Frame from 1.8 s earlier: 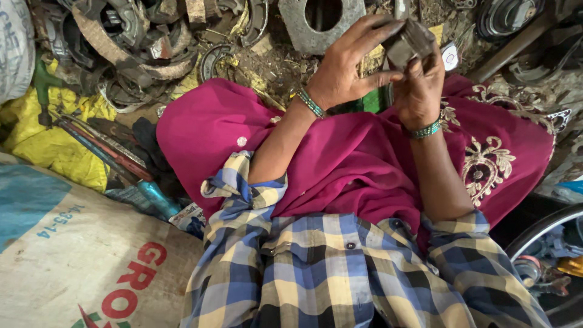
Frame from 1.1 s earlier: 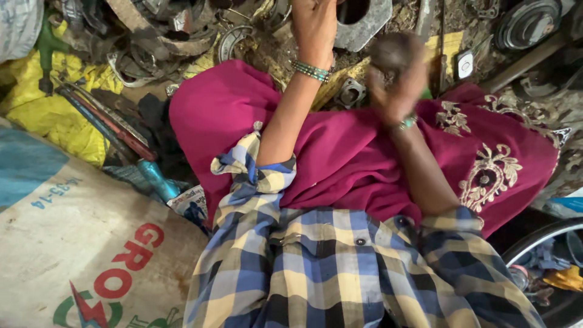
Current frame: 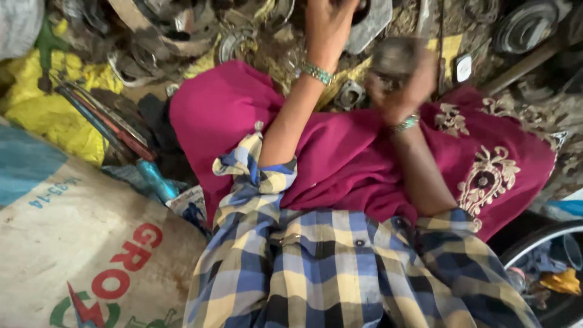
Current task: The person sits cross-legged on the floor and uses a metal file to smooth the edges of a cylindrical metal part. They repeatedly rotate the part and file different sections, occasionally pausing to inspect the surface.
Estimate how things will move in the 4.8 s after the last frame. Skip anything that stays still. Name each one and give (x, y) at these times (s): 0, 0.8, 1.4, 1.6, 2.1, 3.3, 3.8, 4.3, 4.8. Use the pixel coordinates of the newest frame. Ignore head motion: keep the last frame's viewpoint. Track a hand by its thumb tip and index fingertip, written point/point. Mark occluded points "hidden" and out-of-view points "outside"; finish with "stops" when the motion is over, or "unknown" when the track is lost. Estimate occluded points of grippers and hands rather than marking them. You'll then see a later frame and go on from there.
grooved cylindrical metal piston: (395, 59) (424, 46) (418, 61) (412, 57) (413, 55) (408, 46) (408, 45) (419, 49) (416, 49)
left hand: outside (405, 42)/(407, 13) (411, 85)/(429, 39) (408, 79)/(422, 35) (402, 80)/(423, 30) (411, 65)/(417, 26) (412, 55)/(412, 24) (410, 72)/(425, 23) (412, 61)/(419, 29)
right hand: (362, 66)/(404, 30) (452, 40)/(416, 36) (450, 39)/(405, 58) (455, 41)/(403, 49) (451, 38)/(409, 39) (437, 48)/(417, 32) (431, 58)/(416, 30) (452, 49)/(427, 33) (433, 64)/(429, 28)

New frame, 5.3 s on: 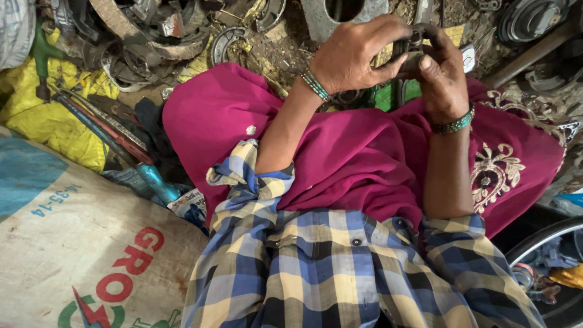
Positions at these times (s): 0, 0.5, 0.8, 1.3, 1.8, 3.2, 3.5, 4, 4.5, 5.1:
grooved cylindrical metal piston: (410, 47) (408, 55) (420, 38) (425, 29) (436, 37) (422, 72) (407, 86) (409, 107) (417, 119) (415, 129)
left hand: (404, 58)/(405, 32) (401, 50)/(402, 37) (401, 31)/outside (408, 36)/(402, 21) (407, 29)/(397, 19) (384, 17)/outside (402, 118)/(408, 66) (404, 124)/(413, 91) (415, 137)/(416, 100) (418, 141)/(421, 118)
right hand: (424, 59)/(417, 26) (420, 62)/(410, 35) (451, 35)/(419, 28) (455, 27)/(415, 37) (446, 24)/(466, 10) (441, 59)/(429, 47) (439, 74)/(414, 64) (442, 100)/(413, 83) (444, 136)/(425, 87) (425, 154)/(432, 91)

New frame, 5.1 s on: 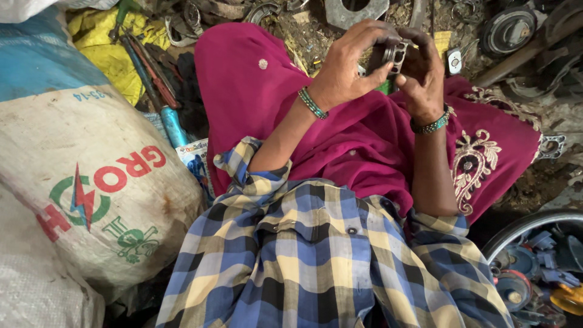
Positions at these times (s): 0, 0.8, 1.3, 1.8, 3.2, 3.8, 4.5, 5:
grooved cylindrical metal piston: (389, 56) (393, 49) (387, 52) (380, 55) (368, 47) (364, 31) (380, 22) (377, 37)
left hand: (391, 67)/(392, 39) (380, 77)/(392, 25) (377, 78)/(382, 30) (371, 77)/(373, 28) (374, 40)/(372, 27) outside outside outside
right hand: (396, 77)/(406, 32) (390, 74)/(408, 26) (388, 72)/(403, 29) (380, 76)/(395, 40) (361, 65)/(379, 39) (358, 32)/(375, 6) (368, 30)/(395, 5) (367, 47)/(388, 17)

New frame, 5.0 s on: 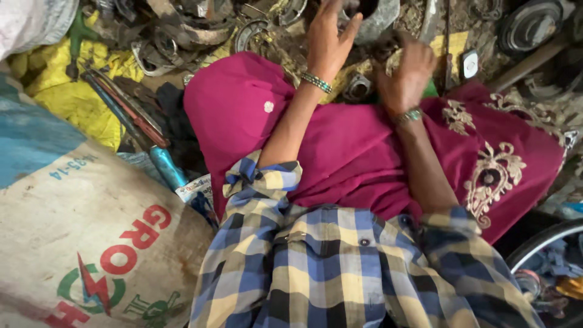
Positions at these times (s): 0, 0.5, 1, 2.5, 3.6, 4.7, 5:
grooved cylindrical metal piston: (390, 47) (402, 39) (397, 47) (394, 64) (397, 67) (390, 70) (392, 68)
left hand: (359, 12)/outside (400, 61)/(403, 23) (399, 51)/(395, 32) (386, 87)/(395, 38) (387, 87)/(404, 48) (389, 78)/(393, 47) (389, 76)/(392, 45)
right hand: (376, 57)/(403, 27) (435, 39)/(409, 41) (424, 47)/(401, 47) (420, 42)/(398, 56) (422, 42)/(396, 60) (406, 51)/(391, 59) (409, 51)/(394, 57)

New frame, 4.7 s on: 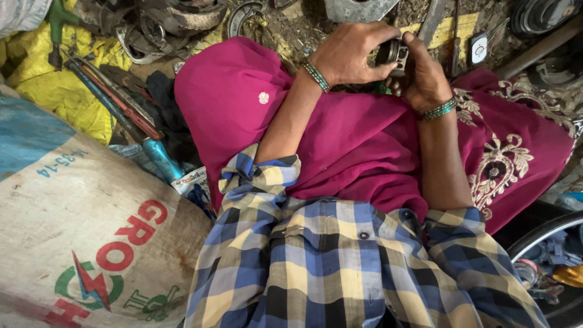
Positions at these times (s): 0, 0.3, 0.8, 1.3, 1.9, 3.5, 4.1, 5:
grooved cylindrical metal piston: (393, 56) (394, 55) (403, 53) (405, 39) (401, 38) (428, 17) (418, 19) (426, 21)
left hand: (392, 65)/(396, 31) (392, 63)/(395, 29) (388, 47)/(411, 25) (382, 37)/(380, 32) (394, 25)/(382, 18) outside (416, 34)/outside (411, 24)/(408, 8)
right hand: (410, 36)/(394, 45) (413, 36)/(397, 42) (425, 35)/(403, 45) (416, 43)/(413, 26) (403, 48)/(410, 24) (436, 29)/(447, 10) (423, 43)/(437, 9) (452, 31)/(432, 32)

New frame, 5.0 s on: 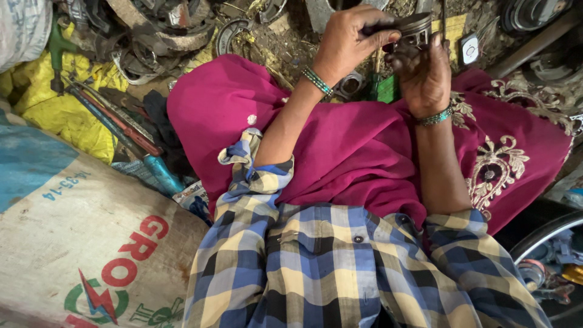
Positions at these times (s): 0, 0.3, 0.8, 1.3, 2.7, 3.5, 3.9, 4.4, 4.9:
grooved cylindrical metal piston: (412, 32) (416, 33) (416, 28) (398, 36) (385, 54) (389, 52) (386, 53) (403, 40) (397, 52)
left hand: (395, 37)/(393, 21) (399, 39)/(397, 22) (402, 48)/(400, 10) (395, 65)/(401, 8) (377, 73)/(384, 17) (376, 73)/(387, 23) (376, 70)/(383, 24) (395, 62)/(402, 10) (388, 73)/(399, 27)
right hand: (438, 41)/(419, 42) (443, 39)/(417, 38) (433, 43)/(423, 23) (392, 65)/(427, 15) (383, 70)/(402, 36) (383, 72)/(408, 35) (382, 70)/(407, 35) (399, 67)/(427, 23) (401, 75)/(417, 35)

